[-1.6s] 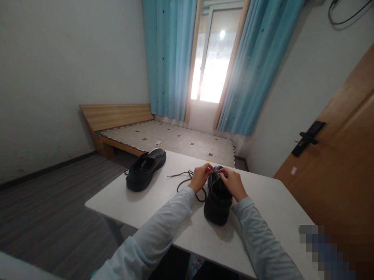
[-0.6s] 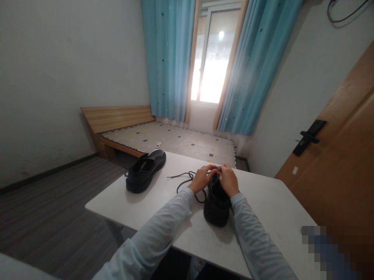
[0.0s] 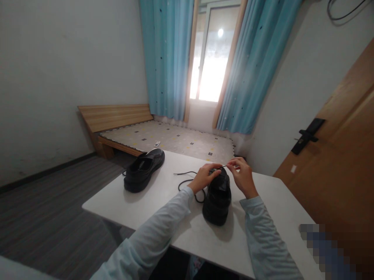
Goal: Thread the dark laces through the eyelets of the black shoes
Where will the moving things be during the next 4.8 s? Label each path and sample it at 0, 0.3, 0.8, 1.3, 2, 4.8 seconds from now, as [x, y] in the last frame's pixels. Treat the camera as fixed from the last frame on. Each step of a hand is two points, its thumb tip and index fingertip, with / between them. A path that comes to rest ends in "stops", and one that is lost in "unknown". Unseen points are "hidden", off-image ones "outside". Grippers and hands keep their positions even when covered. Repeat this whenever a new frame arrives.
dark shoelace: [192, 180] [192, 180] [191, 180] [193, 180] [194, 179] [237, 183]
left hand: [221, 172]/[223, 166] [220, 170]/[221, 171] [223, 175]/[225, 174] [226, 175]/[227, 175] [228, 176]/[229, 176] [204, 162]/[205, 160]
right hand: [228, 164]/[227, 166] [222, 167]/[224, 168] [231, 177]/[230, 172] [233, 178]/[231, 175] [233, 176]/[233, 176] unknown

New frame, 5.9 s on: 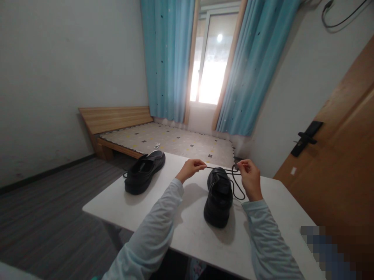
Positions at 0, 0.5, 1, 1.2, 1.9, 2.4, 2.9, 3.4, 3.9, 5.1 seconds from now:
dark shoelace: [233, 174] [221, 169] [222, 175] [221, 174] [222, 174] [217, 175] [212, 166] [213, 165] [216, 161] [235, 145]
left hand: [207, 166]/[206, 167] [188, 150]/[185, 148] [213, 164]/[214, 164] [219, 170]/[219, 170] [224, 176]/[222, 177] [215, 164]/[213, 166] [189, 148]/[189, 150] [193, 147]/[193, 150] [213, 133]/[209, 136] [255, 95]/[255, 98]
right hand: [237, 163]/[238, 165] [227, 166]/[229, 170] [225, 167]/[224, 169] [223, 168]/[223, 170] [222, 169]/[223, 172] [221, 177]/[222, 168] [234, 171]/[236, 173] [239, 162]/[240, 164] [235, 164]/[236, 166] [225, 178]/[228, 167]

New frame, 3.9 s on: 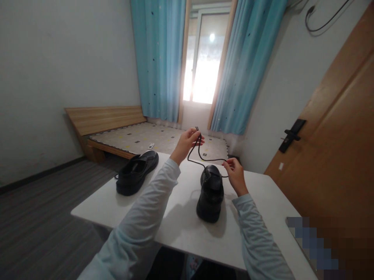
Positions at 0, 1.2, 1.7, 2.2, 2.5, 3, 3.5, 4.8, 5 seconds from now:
dark shoelace: [206, 159] [223, 144] [221, 145] [204, 164] [198, 180] [197, 171] [198, 184] [201, 173] [201, 170]
left hand: [201, 132]/[199, 136] [239, 96]/[239, 99] [235, 99]/[236, 100] [203, 145]/[202, 144] [200, 165]/[199, 163] [195, 154]/[194, 154] [203, 172]/[204, 171] [195, 169]/[200, 166] [192, 163]/[194, 163]
right hand: [224, 161]/[225, 164] [215, 175]/[218, 165] [216, 171]/[218, 164] [225, 167]/[224, 165] [223, 171]/[220, 163] [208, 173]/[210, 175] [209, 174]/[208, 175] [213, 172]/[212, 174] [217, 169]/[217, 170]

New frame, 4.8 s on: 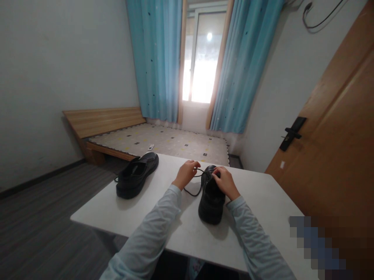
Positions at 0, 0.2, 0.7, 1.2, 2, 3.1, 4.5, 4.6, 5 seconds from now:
dark shoelace: [202, 175] [202, 172] [216, 170] [224, 170] [230, 172] [222, 178] [220, 178] [219, 178] [210, 167]
left hand: [195, 170]/[201, 168] [193, 165]/[194, 164] [205, 166]/[208, 161] [210, 172]/[212, 169] [214, 181]/[221, 179] [215, 181]/[221, 178] [217, 179]/[216, 178] [216, 176]/[215, 176] [203, 159]/[203, 162]
right hand: [214, 174]/[213, 175] [218, 170]/[219, 171] [235, 160]/[237, 163] [259, 157]/[260, 159] [271, 158]/[273, 161] [223, 180]/[224, 180] [218, 183]/[219, 175] stops

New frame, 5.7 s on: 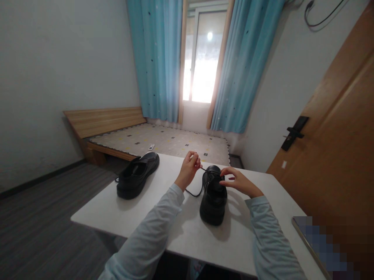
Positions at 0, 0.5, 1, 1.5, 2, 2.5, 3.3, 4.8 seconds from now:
dark shoelace: [204, 173] [202, 177] [202, 182] [202, 182] [203, 182] [197, 192] [195, 192] [210, 173]
left hand: [199, 154]/[196, 157] [208, 164]/[205, 166] [210, 178]/[208, 176] [211, 179]/[210, 175] [208, 168]/[208, 169] [193, 170]/[191, 166] [189, 173]/[188, 170] [213, 170]/[215, 169]
right hand: [220, 183]/[221, 177] [222, 181]/[220, 177] [215, 182]/[213, 181] [212, 181]/[210, 180] [215, 180]/[214, 181] [219, 183]/[222, 186] [224, 197]/[224, 197] [217, 169]/[215, 169]

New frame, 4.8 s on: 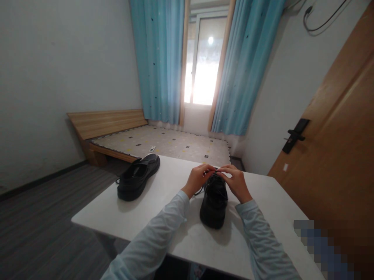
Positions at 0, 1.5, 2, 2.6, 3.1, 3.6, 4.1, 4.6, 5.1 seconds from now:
dark shoelace: [210, 176] [225, 176] [224, 177] [224, 178] [224, 179] [224, 178] [224, 177] [222, 169] [217, 173]
left hand: [213, 172]/[215, 171] [216, 177]/[218, 175] [218, 179]/[219, 177] [218, 179]/[218, 179] [219, 179]/[219, 179] [219, 182]/[220, 181] [220, 178]/[220, 177] [209, 164]/[209, 165] [197, 156]/[197, 159]
right hand: [217, 172]/[216, 171] [227, 179]/[229, 178] [226, 181]/[226, 182] [225, 181]/[227, 182] [223, 181]/[228, 183] [223, 181]/[228, 182] [225, 177]/[226, 176] [231, 168]/[234, 168] [226, 173]/[228, 175]

